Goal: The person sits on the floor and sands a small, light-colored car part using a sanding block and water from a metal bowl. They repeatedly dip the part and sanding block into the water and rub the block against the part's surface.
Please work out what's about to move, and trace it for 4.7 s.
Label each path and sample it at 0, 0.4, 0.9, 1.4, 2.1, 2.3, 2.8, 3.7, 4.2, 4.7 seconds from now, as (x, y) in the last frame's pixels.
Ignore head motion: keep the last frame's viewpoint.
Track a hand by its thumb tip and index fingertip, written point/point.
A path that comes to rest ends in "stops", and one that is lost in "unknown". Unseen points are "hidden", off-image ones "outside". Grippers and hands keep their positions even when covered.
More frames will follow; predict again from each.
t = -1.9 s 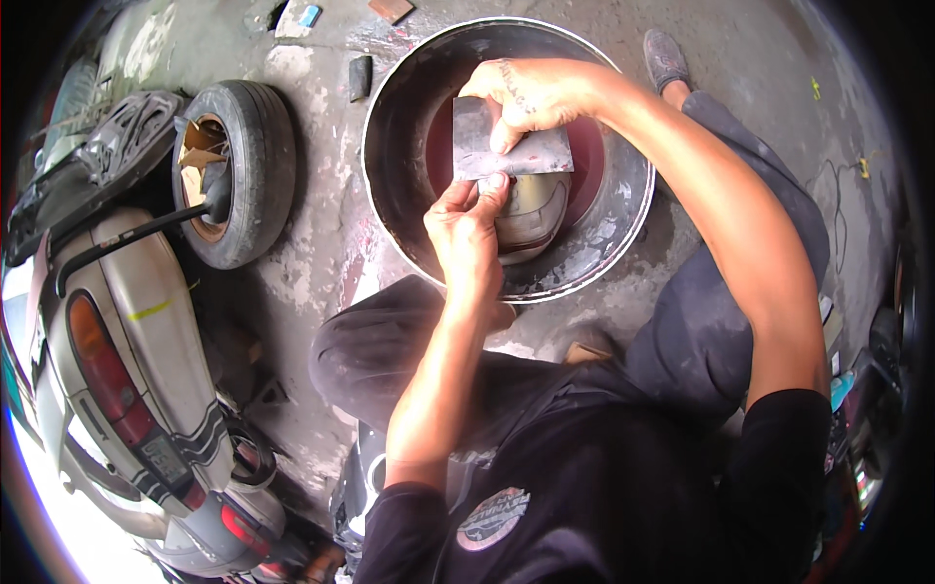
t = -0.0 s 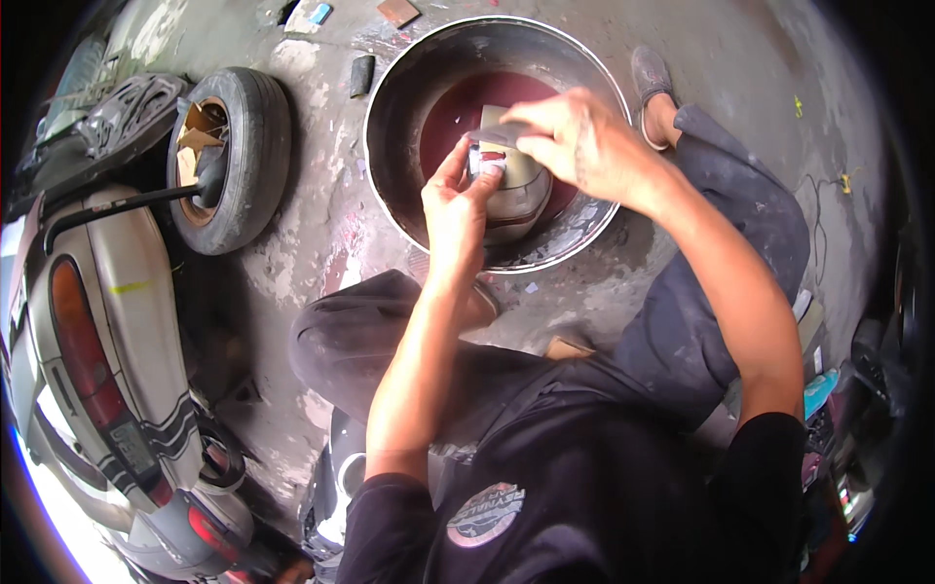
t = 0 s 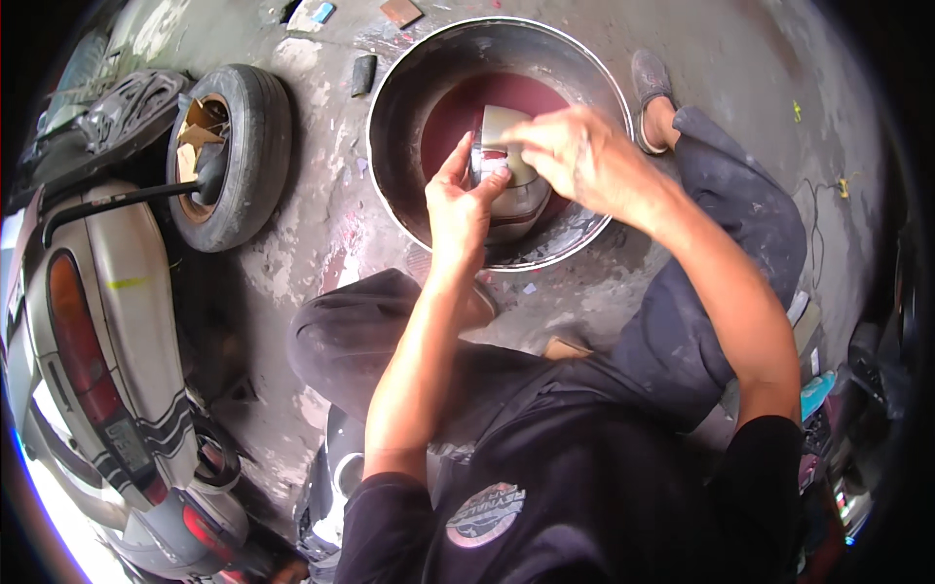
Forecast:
gray sandpaper sheet: (523, 150) (534, 162) (527, 133) (525, 125) (506, 123) (516, 97) (518, 120) (526, 123) (504, 121) (511, 102)
beige car mirror cover: (511, 175) (514, 172) (509, 155) (504, 150) (498, 145) (511, 146) (511, 147) (512, 144) (503, 142) (510, 146)
left hand: (503, 169)/(476, 133) (511, 151)/(479, 117) (508, 134)/(485, 103) (502, 126)/(473, 99) (486, 127)/(463, 94) (503, 128)/(465, 95) (507, 127)/(470, 93) (508, 126)/(471, 91) (488, 120)/(470, 87) (499, 122)/(465, 89)
right hand: (531, 157)/(509, 135) (558, 177)/(520, 145) (544, 143)/(509, 114) (543, 132)/(497, 105) (521, 129)/(482, 98) (529, 111)/(496, 78) (539, 131)/(495, 104) (542, 135)/(500, 106) (520, 127)/(483, 94) (525, 107)/(494, 77)

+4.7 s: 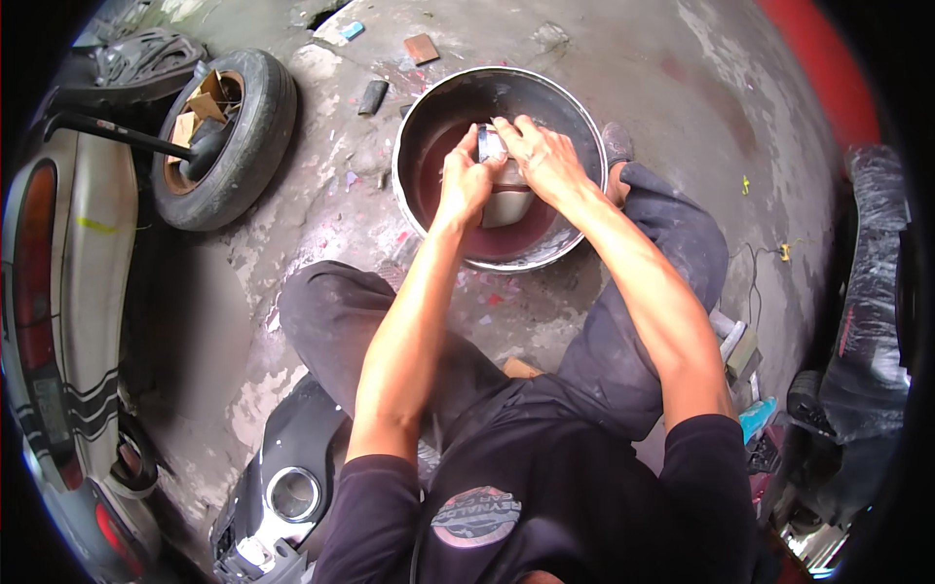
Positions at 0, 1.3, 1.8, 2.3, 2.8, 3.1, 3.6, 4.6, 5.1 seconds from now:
gray sandpaper sheet: (513, 142) (522, 156) (530, 143) (524, 166) (511, 161) (522, 163) (512, 160) (521, 191) (517, 192)
left hand: (501, 155)/(476, 124) (507, 158)/(484, 130) (512, 161)/(486, 132) (504, 164)/(477, 131) (503, 164)/(479, 132) (500, 162)/(475, 133) (488, 155)/(465, 130) (458, 152)/(457, 143) (467, 164)/(458, 149)
right hand: (522, 147)/(505, 118) (534, 166)/(507, 135) (531, 146)/(514, 115) (535, 176)/(505, 146) (530, 166)/(514, 130) (535, 174)/(508, 143) (520, 168)/(499, 137) (525, 169)/(517, 161) (515, 181)/(506, 168)

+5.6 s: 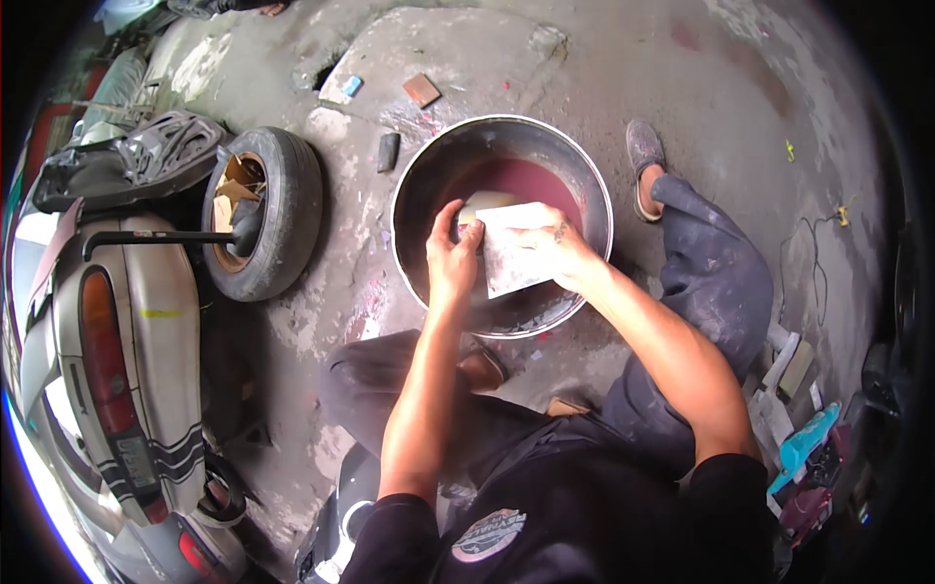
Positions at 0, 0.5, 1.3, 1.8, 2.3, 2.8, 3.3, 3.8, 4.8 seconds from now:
gray sandpaper sheet: (516, 248) (572, 211) (579, 172) (613, 155) (627, 159) (633, 162) (636, 158) (631, 152) (603, 146)
beige car mirror cover: (482, 234) (484, 268) (470, 280) (510, 252) (510, 252) (510, 252) (510, 252) (510, 252) (494, 268)
left hand: (480, 225)/(465, 204) (474, 210)/(462, 193) (518, 231)/(519, 213) (588, 193)/(583, 192) (506, 201)/(494, 222) (489, 211)/(470, 200) (533, 200)/(534, 207) (507, 205)/(504, 203) (472, 238)/(457, 204)
right hand: (515, 233)/(504, 218) (570, 202)/(573, 171) (570, 161)/(569, 145) (617, 156)/(610, 130) (631, 151)/(624, 136) (640, 162)/(636, 136) (652, 158)/(643, 131) (633, 151)/(626, 128) (602, 142)/(603, 115)

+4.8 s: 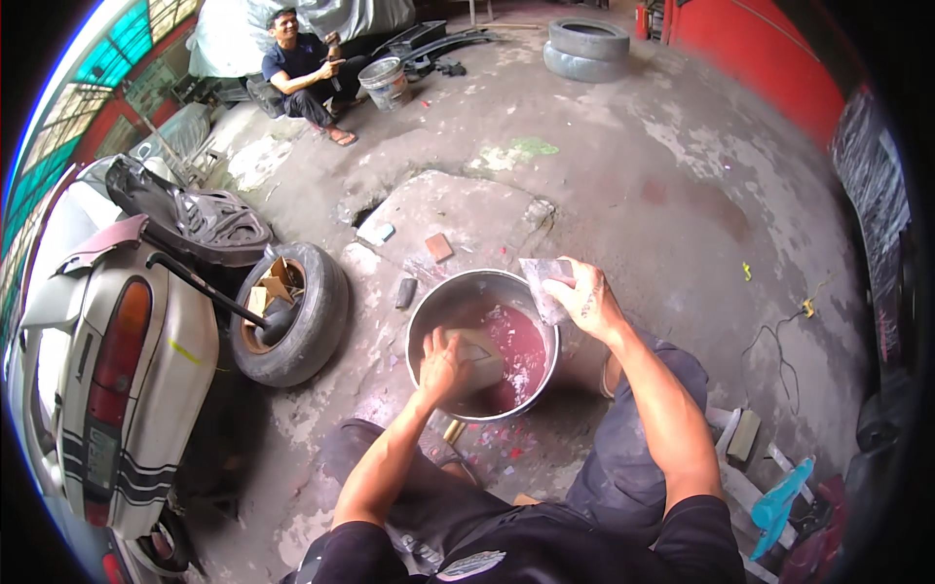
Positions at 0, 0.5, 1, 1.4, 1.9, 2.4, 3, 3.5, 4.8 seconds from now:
gray sandpaper sheet: (549, 288) (570, 279) (531, 313) (512, 331) (531, 343) (508, 339) (500, 355) stops
beige car mirror cover: (473, 362) (480, 378) (481, 370) (460, 365) (436, 357) (454, 365) (463, 363) stops
left hand: (463, 362)/(455, 335) (464, 355)/(454, 330) (471, 354)/(449, 330) (465, 352)/(446, 333) (463, 351)/(446, 340) (470, 346)/(460, 330) (484, 352)/(468, 327) stops
right hand: (547, 285)/(551, 268) (563, 273)/(563, 260) (528, 320)/(522, 302) (512, 329)/(509, 319) (514, 322)/(518, 325) (501, 332)/(499, 322) (513, 360)/(490, 348) (513, 356)/(491, 337) (518, 352)/(491, 338)

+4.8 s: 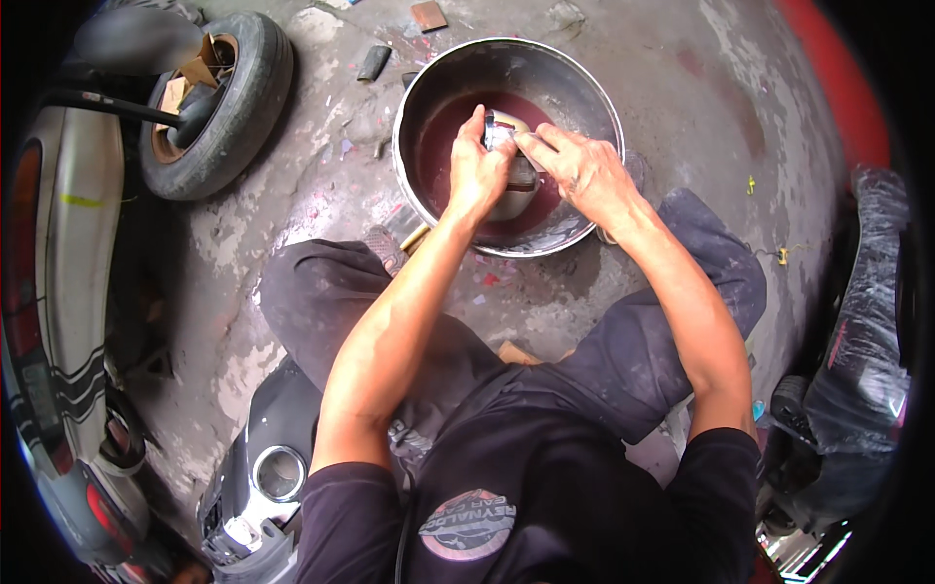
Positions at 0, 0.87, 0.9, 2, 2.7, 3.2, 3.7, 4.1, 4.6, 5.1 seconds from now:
gray sandpaper sheet: (536, 152) (527, 154) (528, 154) (528, 153) (534, 158) (526, 156) (514, 142) (552, 143) (528, 159) (546, 153)
right hand: (557, 164)/(526, 135) (535, 164)/(521, 131) (534, 164)/(521, 130) (536, 162)/(522, 128) (544, 170)/(525, 135) (539, 164)/(522, 128) (525, 146)/(517, 114) (556, 153)/(535, 117) (537, 170)/(525, 131) (546, 158)/(540, 122)

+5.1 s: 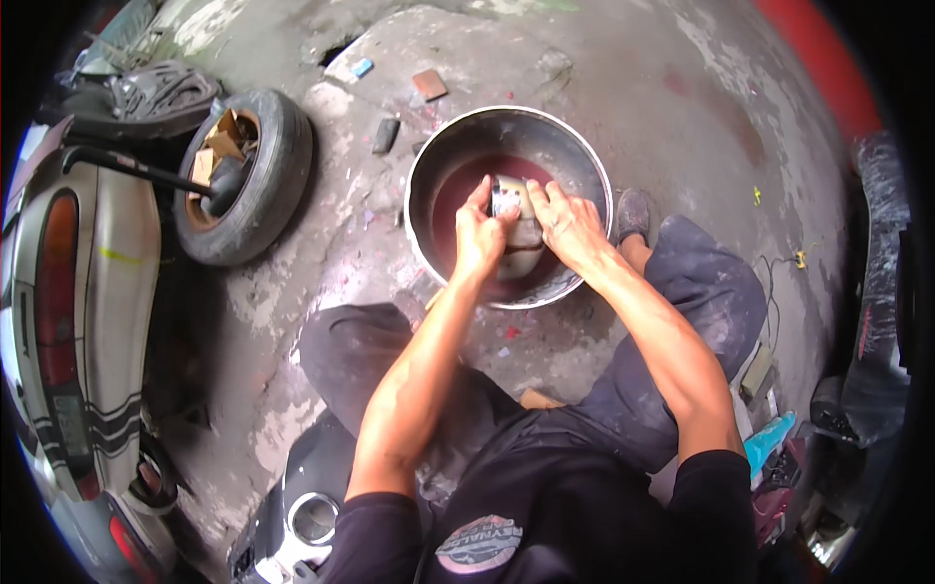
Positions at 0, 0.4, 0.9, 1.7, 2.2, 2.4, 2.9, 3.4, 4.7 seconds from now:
gray sandpaper sheet: (544, 209) (528, 220) (546, 203) (545, 225) (540, 233) (538, 234) (536, 231) (516, 228) (526, 220)
beige car mirror cover: (516, 228) (512, 227) (517, 226) (508, 236) (500, 239) (501, 238) (496, 237) stops
left hand: (514, 208)/(487, 177) (510, 204)/(483, 174) (511, 203)/(484, 173) (503, 211)/(484, 186) (487, 210)/(479, 194) (495, 211)/(481, 196) (483, 206)/(479, 191) (481, 202)/(484, 188) (487, 200)/(485, 186)
right hand: (544, 213)/(534, 181) (538, 231)/(523, 197) (546, 214)/(536, 182) (549, 218)/(539, 199) (545, 226)/(531, 208) (541, 224)/(527, 205) (538, 222)/(528, 203) (518, 216)/(510, 199) (528, 210)/(523, 194)

